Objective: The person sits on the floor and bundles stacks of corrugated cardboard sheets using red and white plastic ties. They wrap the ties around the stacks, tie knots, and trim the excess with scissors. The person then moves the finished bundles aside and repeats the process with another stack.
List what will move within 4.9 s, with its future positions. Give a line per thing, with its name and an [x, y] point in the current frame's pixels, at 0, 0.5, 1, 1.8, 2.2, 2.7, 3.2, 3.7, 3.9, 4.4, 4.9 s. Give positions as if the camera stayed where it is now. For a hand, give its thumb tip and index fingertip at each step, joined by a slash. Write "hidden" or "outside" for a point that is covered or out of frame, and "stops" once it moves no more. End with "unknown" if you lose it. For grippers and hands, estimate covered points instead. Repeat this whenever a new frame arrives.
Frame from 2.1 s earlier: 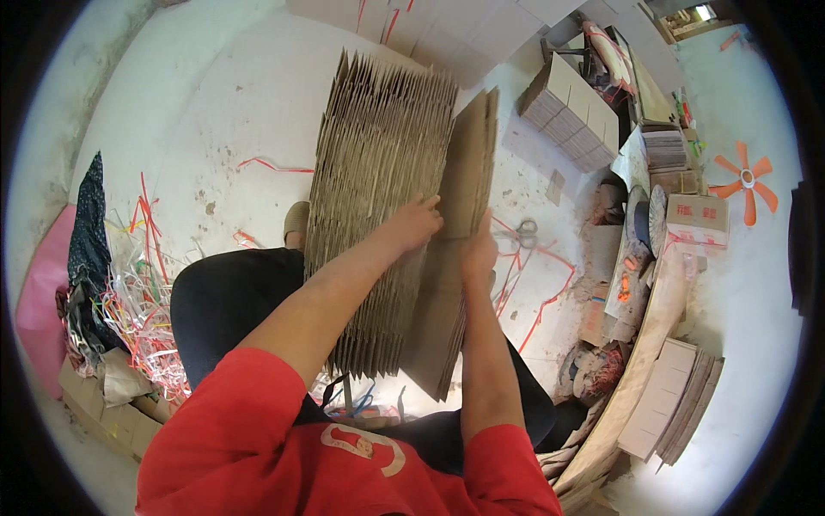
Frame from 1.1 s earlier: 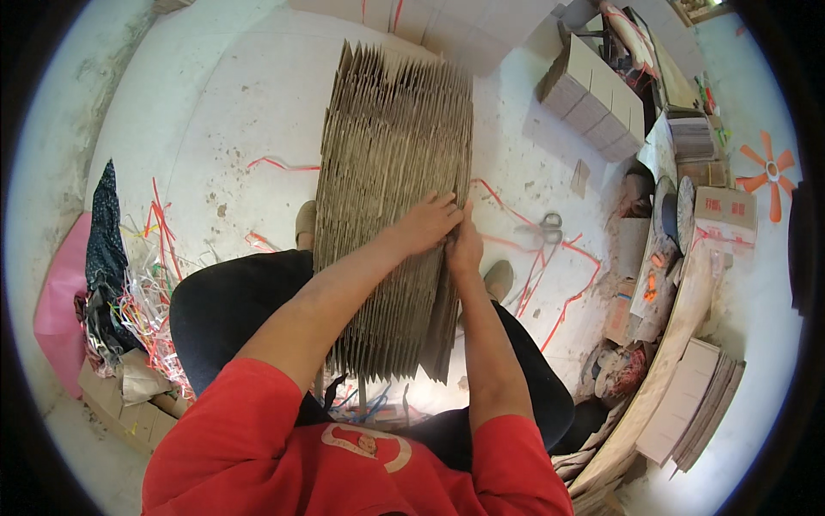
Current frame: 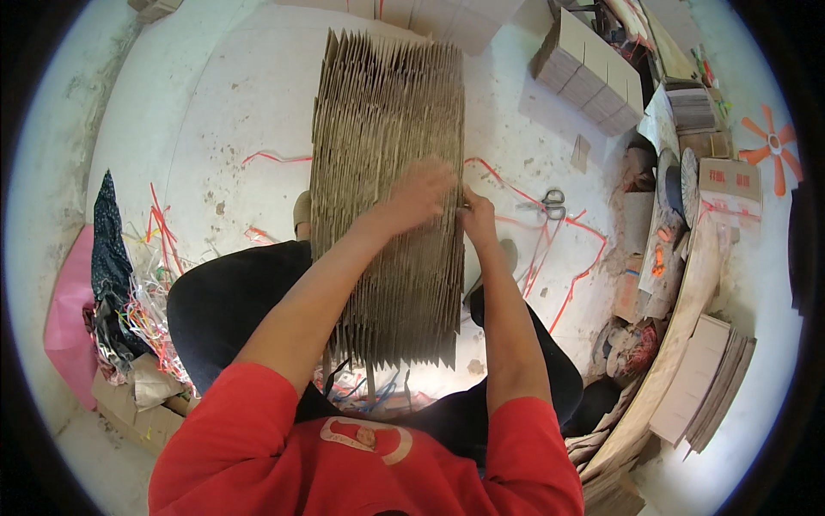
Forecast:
large stack of corrugated cardboard sheets: [388, 191] [389, 199] [377, 197] [382, 198] [376, 177] [377, 171] [382, 174] [399, 179] [411, 184] [386, 196] [386, 196]
red plastic tie: [294, 159] [294, 159] [294, 159] [294, 159] [294, 159] [306, 160] [310, 153] [315, 115] [374, 89] [464, 150] [457, 168]
left hand: [434, 203]/[443, 168] [341, 188]/[325, 168] [345, 191]/[338, 184] [319, 187]/[327, 196] [322, 189]/[327, 198] [305, 156]/[294, 168] [310, 148]/[312, 145] [316, 132]/[320, 131] [373, 111]/[376, 108] [453, 159]/[460, 152] [451, 163]/[453, 158]
right hand: [462, 208]/[460, 185] [465, 200]/[459, 182] [426, 175]/[441, 163] [423, 179]/[438, 140] [333, 217]/[316, 182] [339, 218]/[334, 190] [333, 216]/[327, 187] [325, 216]/[320, 188] [321, 205]/[314, 187] [459, 197]/[472, 178] [465, 196]/[467, 190]

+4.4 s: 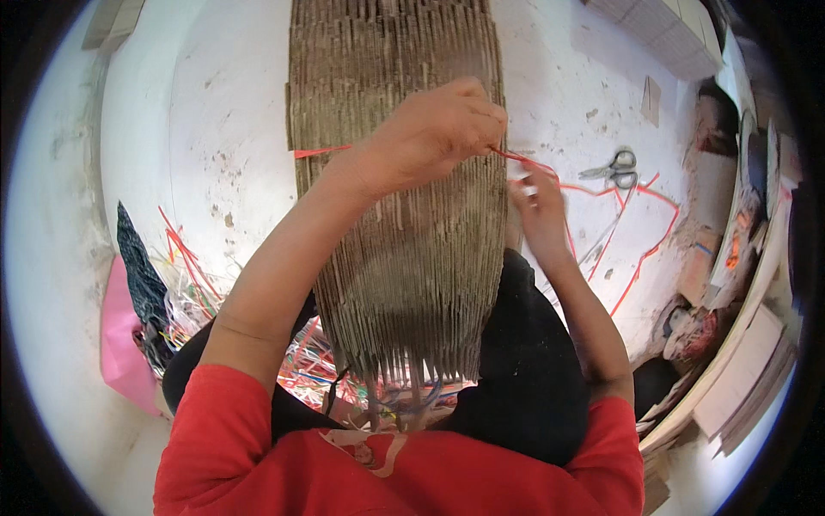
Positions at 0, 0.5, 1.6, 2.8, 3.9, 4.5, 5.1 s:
red plastic tie: [496, 151] [492, 141] [502, 139] [464, 149] [453, 147] stops
left hand: [483, 151]/[493, 139] [484, 141]/[485, 135] [482, 154]/[489, 145] [410, 146]/[412, 142] [436, 134]/[408, 145] [432, 128]/[410, 148] [420, 112]/[401, 142]
right hand: [500, 189]/[517, 160] [511, 163]/[513, 154] [543, 99]/[545, 79] [498, 160]/[499, 169] [525, 186]/[518, 174] [498, 130]/[499, 157] [488, 109]/[502, 148]

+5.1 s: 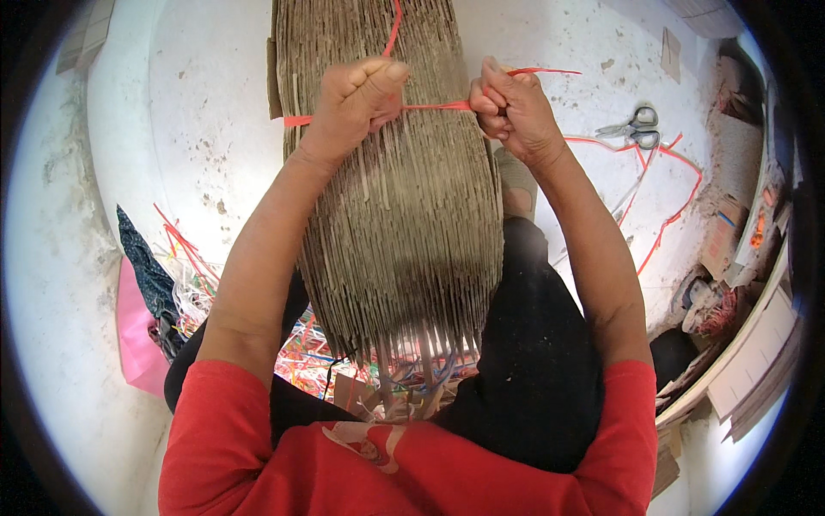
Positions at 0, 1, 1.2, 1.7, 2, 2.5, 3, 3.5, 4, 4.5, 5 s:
large stack of corrugated cardboard sheets: [389, 168] [389, 168] [389, 168] [389, 168] [389, 168] [389, 168] [391, 167] [346, 175] [303, 179] [291, 179] [338, 166]
red plastic tie: [438, 106] [454, 104] [452, 103] [465, 97] [465, 93] [451, 103] [394, 47] stops
red plastic tie: [586, 139] [586, 139] [586, 139] [586, 139] [586, 139] [586, 139] [586, 139] [416, 186] [343, 211] [295, 158] [333, 174]
left hand: [399, 67]/[381, 105] [562, 44]/[574, 6] [482, 12]/[483, 6] [462, 94]/[468, 82] [463, 90]/[465, 84] [424, 87]/[427, 72] [313, 211]/[312, 189] [309, 215]/[328, 209] [338, 216]/[346, 226] [275, 157]/[277, 159] [321, 222]/[324, 217]
right hand: [488, 58]/[509, 105] [488, 85]/[477, 79] [489, 92]/[479, 88] [473, 94]/[478, 83] [473, 85]/[477, 80] [509, 105]/[502, 125] [473, 201]/[479, 138] [405, 202]/[373, 131] [349, 272]/[337, 240] [350, 263]/[345, 248] [336, 260]/[320, 243]

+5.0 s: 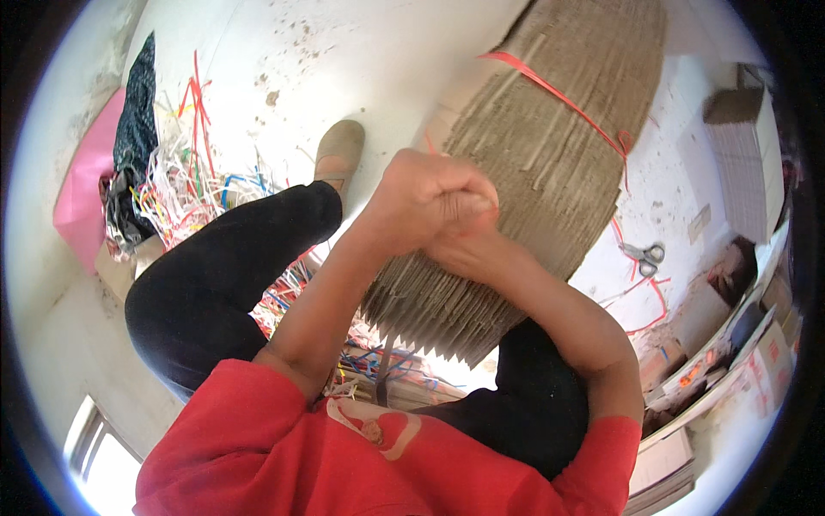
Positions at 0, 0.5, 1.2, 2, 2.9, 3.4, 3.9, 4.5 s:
large stack of corrugated cardboard sheets: [535, 174] [564, 191] [614, 231] stops
red plastic tie: [432, 146] [448, 171] [500, 250] [504, 223] [535, 215] [540, 185] [535, 201] [539, 193]
left hand: [485, 204]/[481, 198] [563, 295]/[578, 293] [572, 272]/[582, 269] [559, 247]/[573, 244] [585, 258]/[597, 260] [602, 217]/[596, 213] [586, 233]/[576, 237] [605, 230]/[574, 234]
right hand: [413, 229]/[404, 203] [450, 275]/[446, 245] [560, 262]/[558, 239] [567, 218]/[568, 214] [641, 296]/[626, 293] [603, 261]/[589, 213] [584, 247]/[575, 250] [618, 235]/[603, 254]

